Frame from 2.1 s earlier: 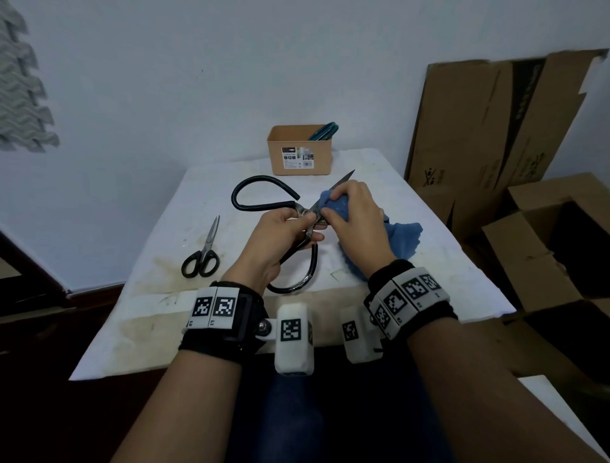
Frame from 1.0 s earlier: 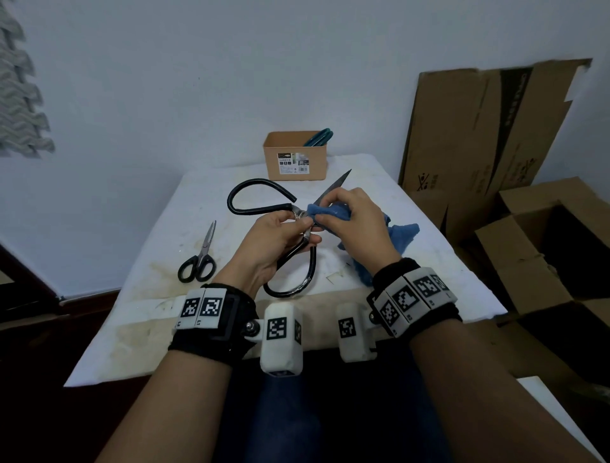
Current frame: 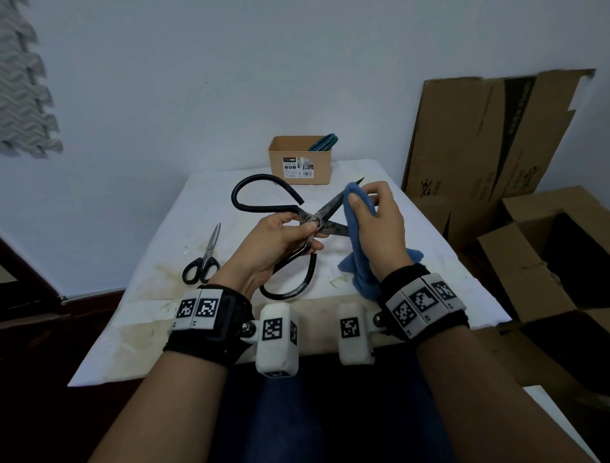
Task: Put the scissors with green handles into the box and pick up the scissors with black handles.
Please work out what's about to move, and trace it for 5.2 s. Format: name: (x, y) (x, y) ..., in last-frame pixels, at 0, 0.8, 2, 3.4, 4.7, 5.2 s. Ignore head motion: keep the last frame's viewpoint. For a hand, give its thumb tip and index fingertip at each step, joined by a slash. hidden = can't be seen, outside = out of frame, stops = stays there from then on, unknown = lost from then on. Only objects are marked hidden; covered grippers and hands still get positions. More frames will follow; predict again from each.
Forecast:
left hand: (314, 225)/(316, 223) (321, 230)/(320, 224) (319, 227)/(321, 226) (323, 238)/(326, 236) (317, 230)/(316, 235) (324, 230)/(322, 231)
right hand: (355, 191)/(358, 192) (329, 198)/(337, 198) (333, 206)/(344, 212) (351, 196)/(360, 201) (360, 190)/(364, 185) (343, 204)/(345, 199)

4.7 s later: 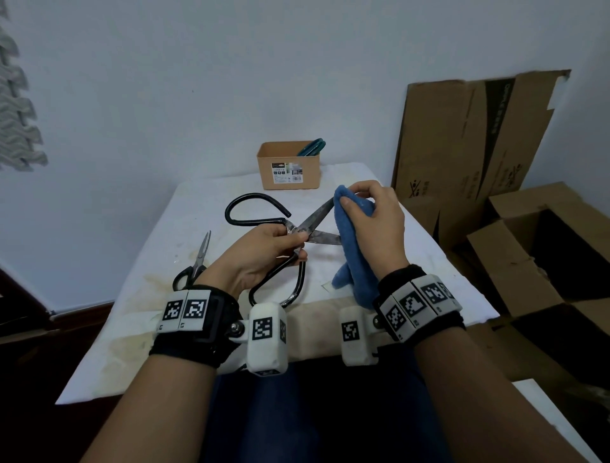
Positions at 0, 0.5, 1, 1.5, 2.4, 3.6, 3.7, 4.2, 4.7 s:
large scissors with black loop handles: (299, 232) (306, 229) (311, 232) (308, 234) (278, 194) (292, 219) (291, 219) (279, 230) (293, 244)
blue cloth: (354, 250) (353, 257) (358, 255) (365, 250) (348, 256) (341, 266) (340, 267) (343, 229) (333, 252)
left hand: (306, 235)/(305, 240) (313, 235)/(312, 235) (316, 237)/(317, 235) (313, 240)/(316, 239) (271, 203)/(268, 192) (291, 222)/(300, 234) (291, 222)/(298, 236) (278, 231)/(284, 247) (293, 243)/(292, 261)
right hand: (347, 194)/(351, 189) (331, 208)/(333, 203) (345, 197)/(347, 196) (359, 188)/(363, 187) (352, 211)/(332, 212) (337, 213)/(326, 223) (333, 212)/(326, 225) (349, 205)/(335, 195) (330, 222)/(318, 219)

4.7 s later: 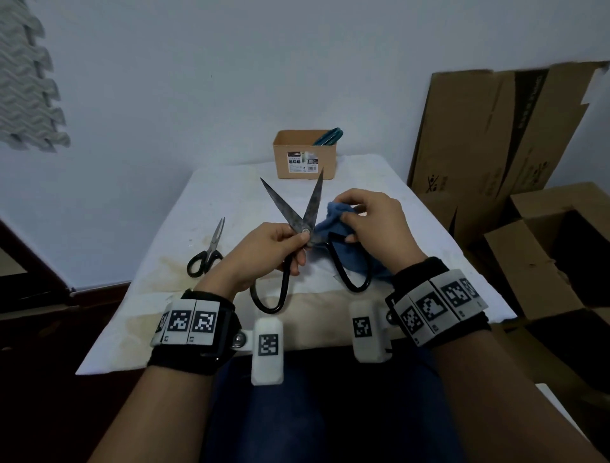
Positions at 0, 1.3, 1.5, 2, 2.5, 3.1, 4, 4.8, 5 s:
large scissors with black loop handles: (307, 233) (325, 234) (326, 235) (328, 237) (320, 232) (326, 233) (325, 232) (319, 227) (324, 232)
left hand: (308, 232)/(306, 250) (332, 244)/(321, 256) (332, 246)/(321, 256) (337, 248)/(322, 260) (331, 240)/(317, 256) (336, 240)/(318, 256) (338, 241)/(317, 258) (330, 232)/(317, 252) (334, 239)/(319, 256)
right hand: (346, 213)/(333, 208) (330, 218)/(340, 230) (333, 217)/(342, 235) (339, 212)/(353, 233) (356, 199)/(354, 214) (330, 215)/(342, 221) (345, 202)/(354, 226) (334, 216)/(337, 226) (336, 219)/(337, 226)

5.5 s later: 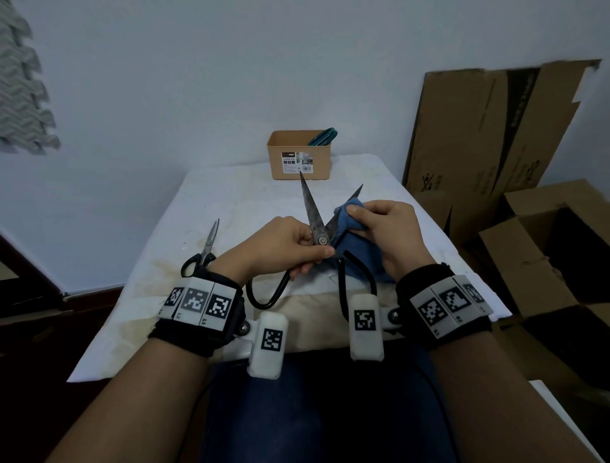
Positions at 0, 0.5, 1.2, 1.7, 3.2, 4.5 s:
large scissors with black loop handles: (323, 240) (319, 240) (318, 228) (325, 231) (328, 242) (318, 226)
blue cloth: (357, 244) (370, 231) (344, 236) (347, 245) (361, 239) (352, 239)
left hand: (333, 248)/(309, 264) (332, 246)/(304, 266) (331, 233)/(314, 256) (335, 235)/(319, 254) (341, 255)/(310, 267) (331, 230)/(315, 249)
right hand: (347, 208)/(346, 214) (385, 184)/(377, 194) (332, 203)/(337, 200) (328, 209)/(335, 218) (363, 189)/(358, 207) (338, 212)/(350, 187)

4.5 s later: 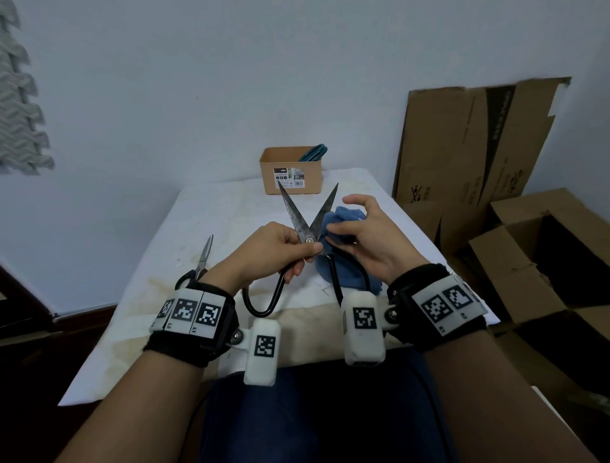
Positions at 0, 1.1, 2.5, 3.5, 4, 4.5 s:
large scissors with black loop handles: (310, 240) (288, 250) (310, 239) (312, 243) (295, 243) (281, 230)
blue cloth: (343, 252) (341, 260) (325, 264) (336, 250) (343, 252) (326, 270)
left hand: (322, 244)/(308, 263) (301, 254)/(285, 272) (322, 244)/(310, 262) (326, 255)/(303, 266) (309, 250)/(291, 265) (295, 231)/(286, 249)
right hand: (329, 226)/(339, 202) (338, 232)/(337, 220) (314, 225)/(328, 222) (333, 198)/(342, 207) (344, 206)/(351, 211) (313, 225)/(309, 236)

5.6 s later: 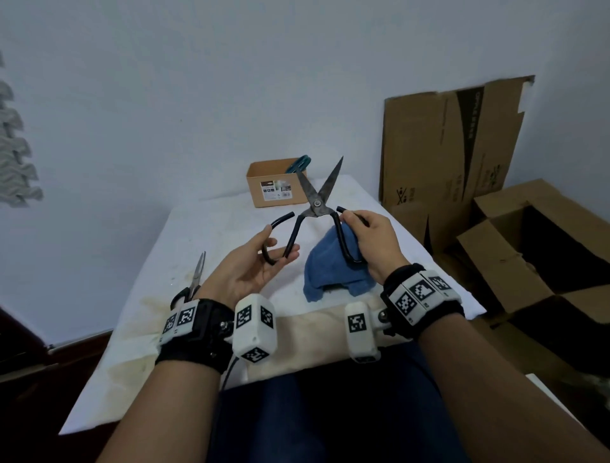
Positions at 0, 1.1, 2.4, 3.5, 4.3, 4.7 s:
large scissors with black loop handles: (317, 204) (266, 196) (254, 224) (291, 228) (299, 224) (300, 231)
blue cloth: (333, 263) (331, 269) (346, 249) (328, 263) (331, 257) (334, 253)
left hand: (273, 224)/(273, 241) (265, 201)/(272, 203) (251, 223)/(257, 233) (295, 226)/(294, 237) (303, 232)/(299, 231) (305, 236)/(302, 236)
right hand: (345, 212)/(339, 218) (330, 219)/(330, 232) (338, 206)/(347, 212) (306, 220)/(305, 220) (313, 210)/(320, 220) (328, 201)/(330, 216)

